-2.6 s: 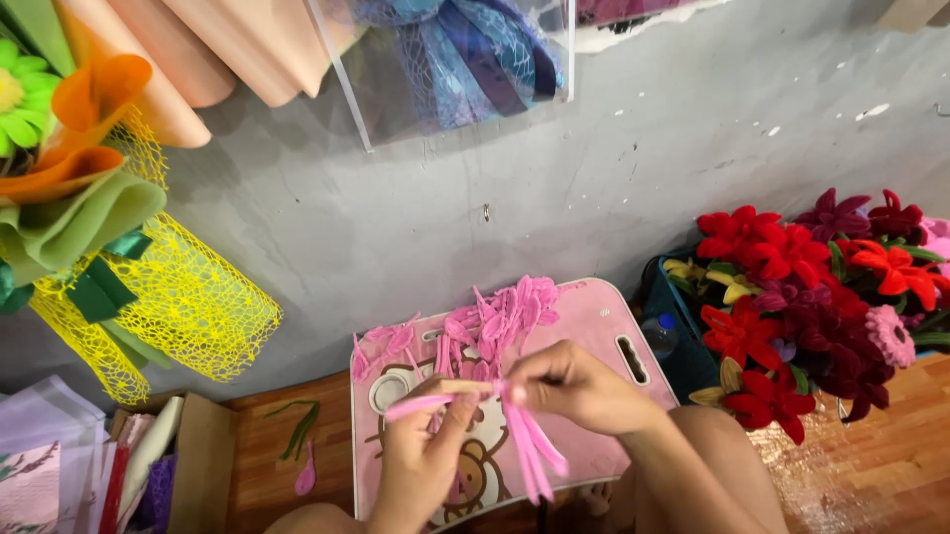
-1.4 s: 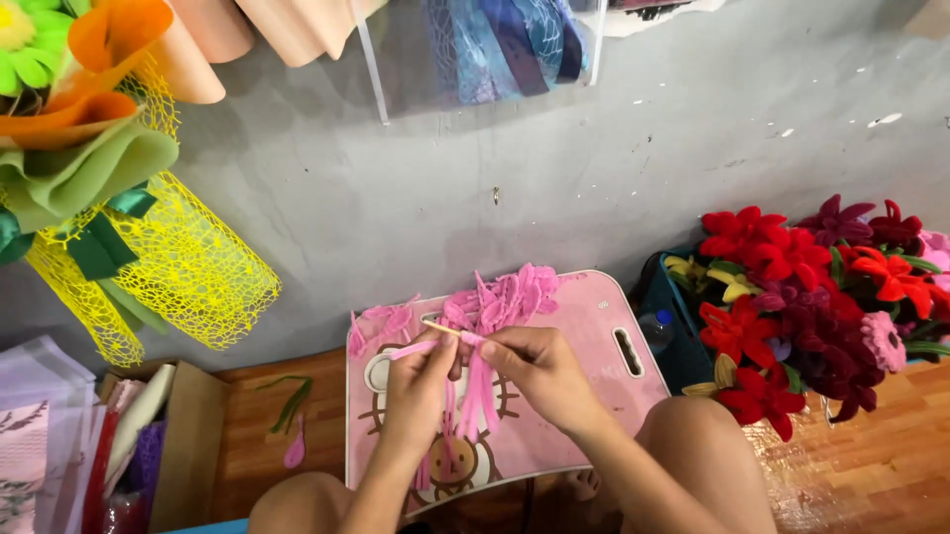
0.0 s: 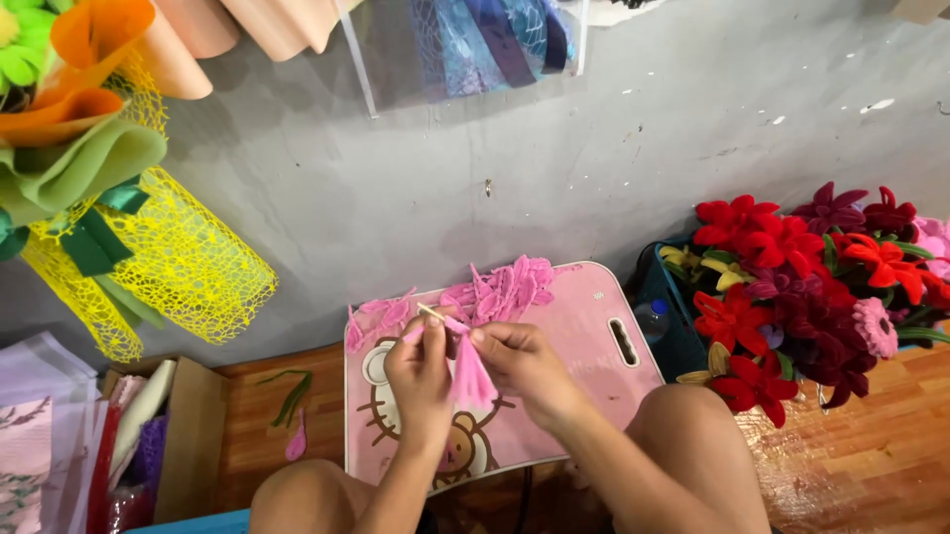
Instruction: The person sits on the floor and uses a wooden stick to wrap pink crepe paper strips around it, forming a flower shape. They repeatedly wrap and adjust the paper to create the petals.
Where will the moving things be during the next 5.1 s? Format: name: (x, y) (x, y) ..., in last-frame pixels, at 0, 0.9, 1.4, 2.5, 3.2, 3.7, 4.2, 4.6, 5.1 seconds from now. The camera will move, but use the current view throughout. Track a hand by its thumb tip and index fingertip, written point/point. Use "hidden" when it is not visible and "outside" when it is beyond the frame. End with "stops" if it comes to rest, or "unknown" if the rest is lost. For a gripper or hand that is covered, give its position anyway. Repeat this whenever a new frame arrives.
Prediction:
pink fuzzy strip bundle: (468, 365) (461, 359) (523, 441) (481, 347) (450, 357) (465, 344) (441, 358) (442, 365) (465, 376)
thin wooden stick: (442, 317) (440, 317) hidden (431, 331) (435, 314) (438, 324) (412, 321) (418, 325) (444, 343)
left hand: (435, 319)/(459, 317) (431, 329)/(449, 330) (468, 408)/(477, 413) (423, 324)/(440, 341) (427, 323)/(445, 341) (445, 331)/(455, 331) (414, 323)/(422, 310) (421, 324)/(424, 336) (462, 350)/(462, 357)
right hand: (471, 335)/(474, 363) (469, 331)/(467, 345) (504, 416)/(509, 429) (489, 354)/(474, 345) (468, 337)/(469, 347) (469, 337)/(482, 346) (465, 340)/(462, 338) (470, 348)/(469, 352) (474, 356)/(473, 355)

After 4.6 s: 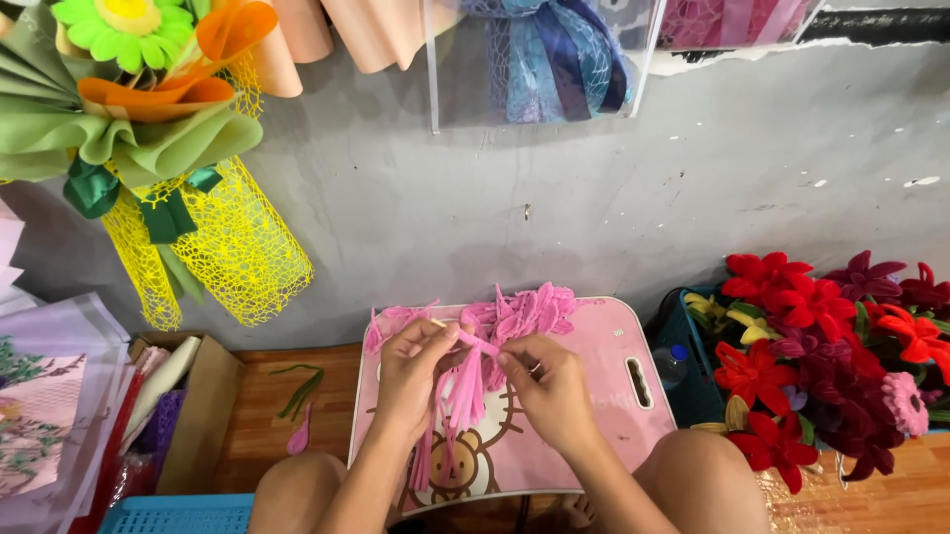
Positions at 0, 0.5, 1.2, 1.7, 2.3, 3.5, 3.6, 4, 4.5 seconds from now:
pink fuzzy strip bundle: (471, 372) (491, 387) (506, 383) (487, 357) (489, 364) (487, 360) (489, 359) (504, 378) (487, 388)
thin wooden stick: (453, 331) (475, 352) (468, 376) (514, 307) (509, 307) (495, 299) (502, 303) (534, 329) (519, 336)
left hand: (456, 330)/(457, 341) (490, 361)/(490, 368) (497, 386)/(505, 366) (472, 355)/(477, 347) (476, 357)/(478, 366) (473, 353)/(475, 347) (475, 352)/(474, 363) (497, 376)/(491, 394) (480, 379)/(450, 401)
right hand: (499, 359)/(497, 364) (502, 368)/(500, 367) (535, 370)/(517, 340) (512, 359)/(507, 354) (513, 360)/(514, 362) (515, 370)/(509, 371) (512, 367)/(517, 360) (534, 350)/(525, 368) (511, 374)/(512, 376)

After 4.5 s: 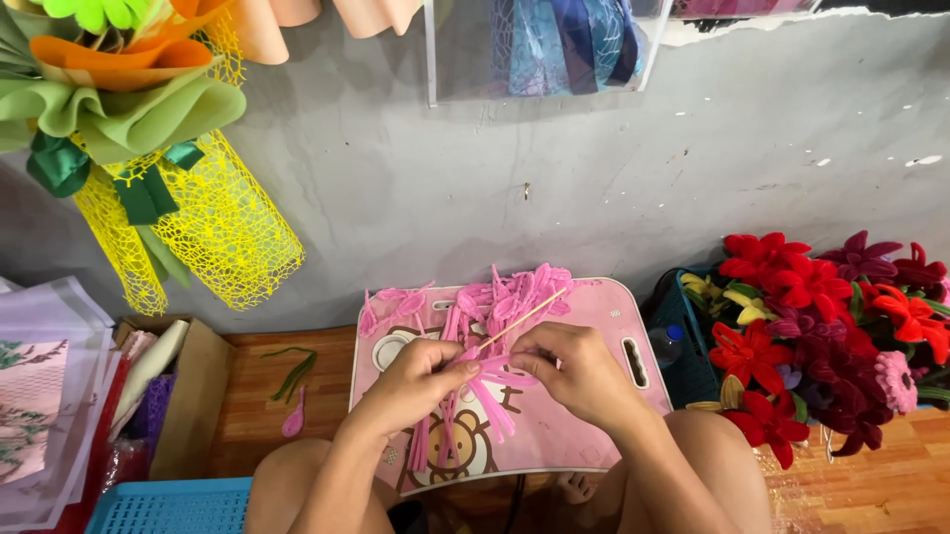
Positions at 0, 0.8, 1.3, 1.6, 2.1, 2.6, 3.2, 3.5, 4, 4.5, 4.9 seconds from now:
pink fuzzy strip bundle: (487, 374) (476, 351) (484, 348) (491, 362) (491, 349) (485, 329) (476, 321) (479, 319) (480, 314) (472, 319) (487, 333)
thin wooden stick: (520, 320) (491, 286) (491, 277) (506, 287) (511, 284) (446, 280) (435, 270) (434, 270) (440, 271) (445, 256) (481, 273)
left hand: (480, 364)/(449, 387) (462, 344)/(442, 369) (468, 341)/(463, 368) (482, 347)/(474, 379) (479, 338)/(461, 369) (483, 350)/(483, 361) (468, 333)/(471, 351) (470, 340)/(477, 348) (478, 339)/(465, 358) (464, 332)/(444, 295) (484, 347)/(463, 306)
right hand: (512, 359)/(513, 361) (505, 364)/(516, 366) (500, 364)/(508, 338) (502, 361)/(500, 359) (522, 342)/(530, 380) (518, 334)/(514, 338) (515, 336)/(516, 333) (514, 344)/(518, 356) (530, 338)/(528, 346) (508, 364)/(514, 378) (555, 318)/(531, 341)

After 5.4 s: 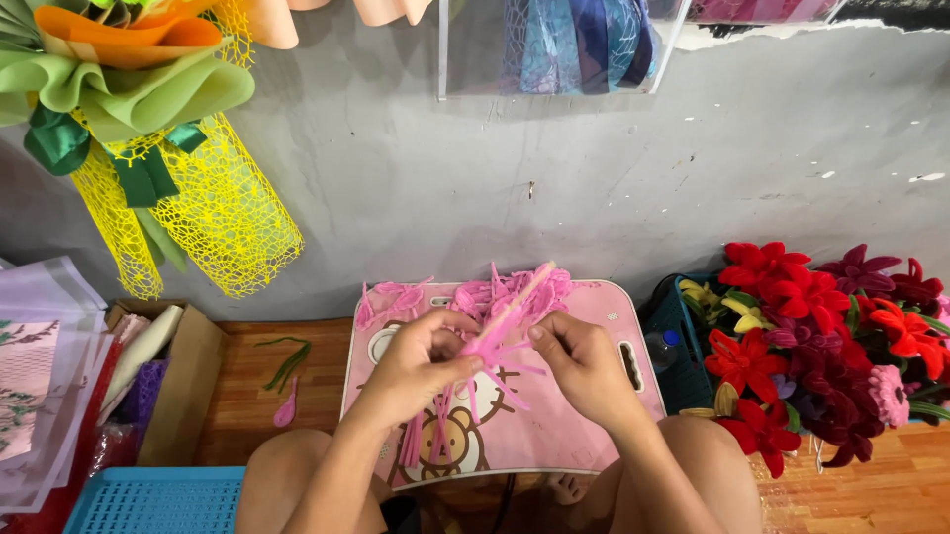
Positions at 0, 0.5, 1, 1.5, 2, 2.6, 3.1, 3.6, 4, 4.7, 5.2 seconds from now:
pink fuzzy strip bundle: (496, 344) (471, 329) (512, 372) (487, 369) (458, 308) (479, 313) (482, 314) (481, 312) (402, 276) (406, 283) (397, 282)
thin wooden stick: (517, 301) (482, 270) (538, 325) (725, 281) (550, 360) (529, 372) (532, 377) (527, 374) (491, 372) (495, 348) (492, 355)
left hand: (484, 370)/(480, 329) (464, 344)/(453, 311) (507, 384)/(506, 358) (481, 386)/(490, 354) (458, 314)/(452, 310) (482, 326)/(475, 323) (483, 329)/(476, 328) (481, 328)/(475, 331) (406, 289)/(392, 280) (408, 294)/(388, 291) (399, 290)/(377, 292)
right hand: (534, 327)/(536, 354) (517, 347)/(524, 366) (534, 323)/(525, 335) (754, 287)/(751, 286) (547, 304)/(518, 320) (482, 343)/(483, 337) (492, 343)/(488, 343) (498, 341)/(507, 368) (468, 383)/(471, 397) (490, 352)/(492, 358) (471, 358)/(487, 377)

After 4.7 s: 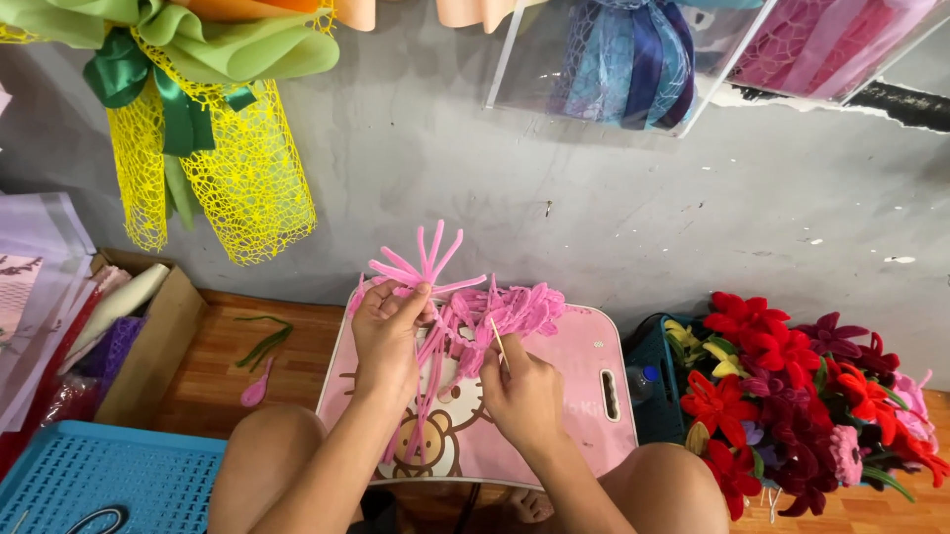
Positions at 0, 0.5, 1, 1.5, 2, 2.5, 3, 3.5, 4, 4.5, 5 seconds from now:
pink fuzzy strip bundle: (426, 276) (418, 273) (418, 276) (431, 277) (482, 293) (494, 315) (517, 323) (531, 324) (542, 320) (532, 322) (559, 319)
thin wooden stick: (502, 353) (498, 360) (489, 366) (475, 372) (598, 355) (513, 387) (526, 388) (532, 392) (540, 390) (536, 390) (562, 373)
left hand: (428, 287)/(408, 281) (419, 282)/(397, 280) (419, 282)/(401, 281) (427, 285)/(393, 277) (487, 305)/(451, 292) (499, 328)/(484, 324) (505, 335)/(503, 331) (509, 347)/(509, 344) (514, 341)/(515, 328) (505, 346)/(505, 338) (478, 324)/(487, 324)
right hand: (496, 357)/(497, 363) (477, 359)/(489, 381) (470, 372)/(478, 381) (473, 395)/(470, 400) (593, 313)/(594, 324) (499, 340)/(500, 343) (520, 334)/(518, 355) (533, 333)/(532, 362) (542, 328)/(543, 361) (533, 330)/(535, 361) (551, 322)/(558, 344)

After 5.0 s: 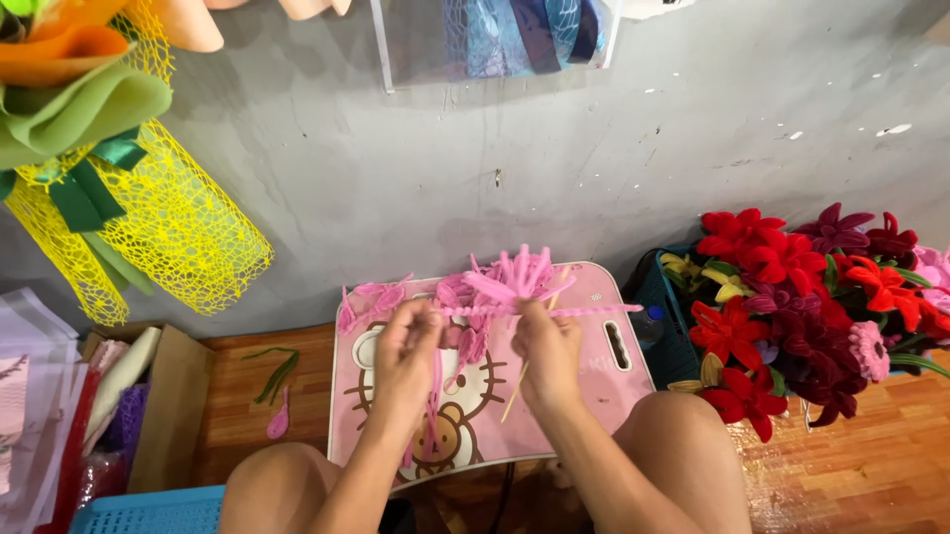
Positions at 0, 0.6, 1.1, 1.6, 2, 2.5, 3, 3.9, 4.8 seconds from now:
pink fuzzy strip bundle: (518, 292) (474, 318) (491, 302) (467, 307) (458, 317) (429, 306) (434, 314) (459, 330) (479, 315)
thin wooden stick: (534, 346) (507, 319) (522, 324) (497, 364) (488, 343) (538, 304) (581, 332) (503, 387) (504, 389)
left hand: (435, 319)/(444, 316) (354, 299)/(356, 303) (457, 329)/(465, 306) (451, 321)/(466, 310) (464, 335)/(497, 337) (442, 328)/(447, 284) (453, 341)/(463, 303) (429, 316)/(477, 298) (464, 333)/(461, 303)
right hand: (513, 297)/(524, 318) (475, 331)/(469, 345) (487, 324)/(495, 347) (468, 329)/(463, 341) (450, 359)/(450, 367) (523, 290)/(517, 334) (541, 288)/(551, 331) (466, 349)/(492, 377) (477, 338)/(492, 364)

